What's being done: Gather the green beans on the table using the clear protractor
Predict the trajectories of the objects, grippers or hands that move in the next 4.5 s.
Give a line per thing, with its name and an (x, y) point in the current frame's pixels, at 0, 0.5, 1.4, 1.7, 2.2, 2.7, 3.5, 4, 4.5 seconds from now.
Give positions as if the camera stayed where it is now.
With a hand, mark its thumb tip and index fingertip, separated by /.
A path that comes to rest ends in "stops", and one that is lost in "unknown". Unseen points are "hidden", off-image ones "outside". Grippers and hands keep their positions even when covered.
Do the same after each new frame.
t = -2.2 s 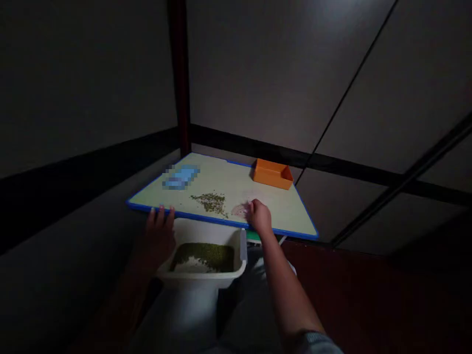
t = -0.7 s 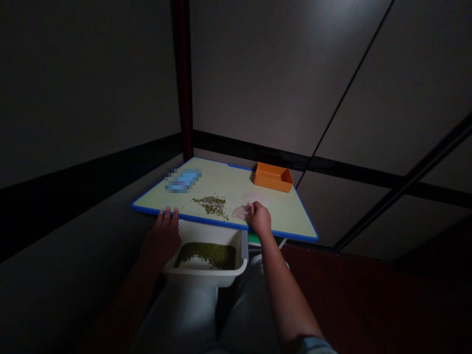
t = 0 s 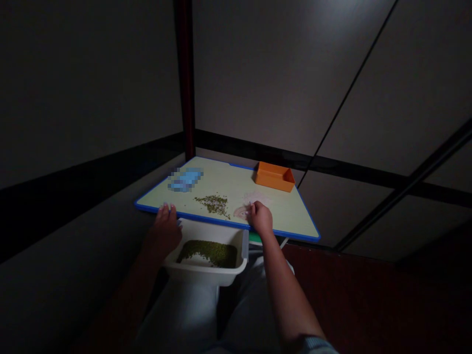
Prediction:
clear pink protractor: (242, 212) (241, 212) (240, 213) (238, 212) (239, 209) (239, 211) (237, 210) (245, 201) (246, 199)
right hand: (252, 204)/(251, 210) (251, 205)/(250, 210) (250, 205)/(249, 211) (248, 207)/(249, 209) (251, 205)/(252, 207) (247, 205)/(250, 207) (243, 204)/(247, 205) (251, 197)/(255, 199) (256, 195)/(256, 199)

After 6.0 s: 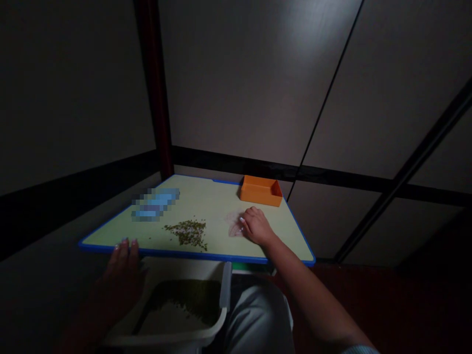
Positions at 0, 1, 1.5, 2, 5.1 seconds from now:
clear pink protractor: (236, 228) (236, 220) (266, 217) (265, 212) (240, 208)
right hand: (241, 221)/(243, 223) (241, 213)/(243, 215) (275, 202)/(271, 210) (271, 205)/(271, 210) (240, 208)/(245, 209)

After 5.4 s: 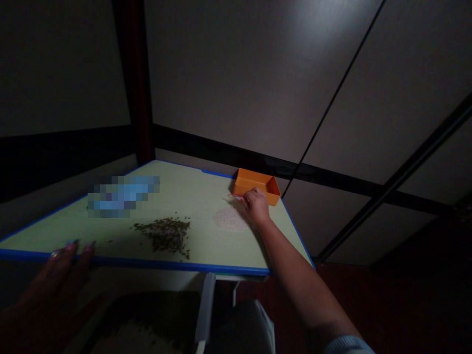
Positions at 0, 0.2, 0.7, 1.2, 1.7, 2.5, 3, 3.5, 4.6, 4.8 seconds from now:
clear pink protractor: (236, 199) (228, 196) (191, 219) (192, 222) (197, 217) (208, 232) (220, 227) (225, 232) (220, 248) (220, 246)
left hand: (104, 287)/(90, 252) (102, 290)/(91, 252) (106, 295)/(89, 255) (105, 297)/(89, 257) (107, 296)/(90, 256) (103, 297)/(89, 255) (121, 291)/(93, 254) (120, 289)/(92, 252) (110, 291)/(90, 251) (112, 292)/(89, 252)
right hand: (239, 198)/(243, 202) (236, 194)/(237, 198) (194, 207)/(200, 217) (196, 209)/(200, 218) (200, 206)/(205, 213) (205, 222)/(212, 227) (219, 217)/(225, 223) (224, 221)/(232, 227) (218, 235)/(230, 239) (219, 233)/(229, 238)

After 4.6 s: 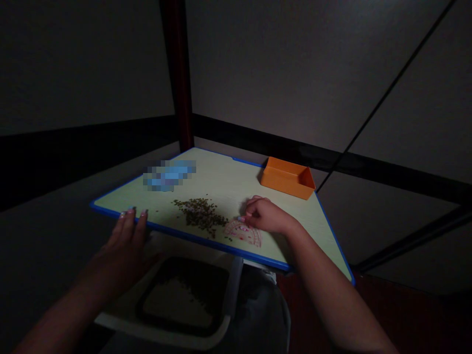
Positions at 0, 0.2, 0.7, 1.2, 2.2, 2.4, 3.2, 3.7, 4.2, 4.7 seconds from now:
clear pink protractor: (243, 232) (244, 230) (248, 235) (242, 239) (245, 220) (242, 223) (245, 234) (241, 231) (244, 235) (242, 235)
right hand: (242, 219)/(254, 225) (244, 218)/(253, 224) (249, 224)/(255, 231) (245, 230)/(254, 236) (247, 209)/(254, 217) (244, 211)/(252, 219) (245, 224)/(254, 230) (241, 220)/(251, 227) (244, 224)/(253, 232) (243, 223)/(253, 231)

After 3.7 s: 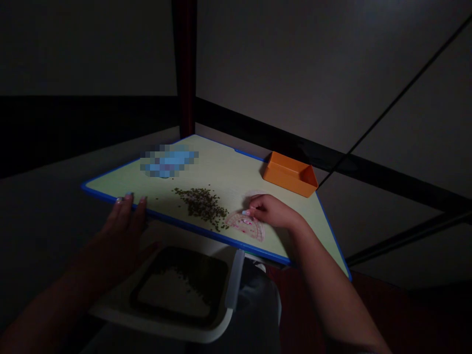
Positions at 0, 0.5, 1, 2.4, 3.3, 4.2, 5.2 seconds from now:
clear pink protractor: (245, 224) (248, 228) (246, 228) (242, 228) (248, 224) (241, 231) (236, 233)
right hand: (246, 213)/(255, 221) (249, 217)/(257, 226) (247, 217)/(257, 225) (241, 217)/(251, 226) (249, 214)/(256, 222) (242, 219)/(253, 227) (235, 221)/(251, 228)

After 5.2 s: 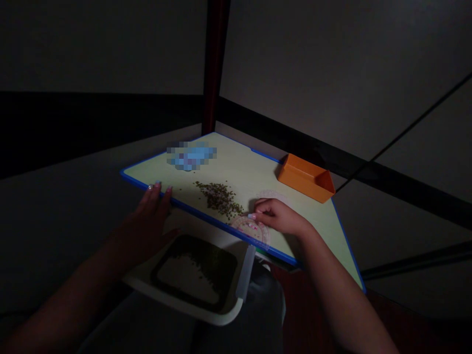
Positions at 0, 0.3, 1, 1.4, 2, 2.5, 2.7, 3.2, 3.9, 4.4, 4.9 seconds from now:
clear pink protractor: (250, 229) (252, 225) (250, 231) (247, 228) (248, 227) (252, 213) (259, 210) (258, 216) (262, 222) (258, 228) (259, 224)
right hand: (250, 217)/(265, 225) (252, 214)/(264, 223) (248, 217)/(263, 225) (247, 217)/(261, 226) (247, 216)/(261, 224) (256, 201)/(266, 213) (261, 198)/(269, 209) (259, 206)/(269, 217) (263, 212)/(272, 221) (259, 217)/(266, 226) (259, 213)/(269, 223)

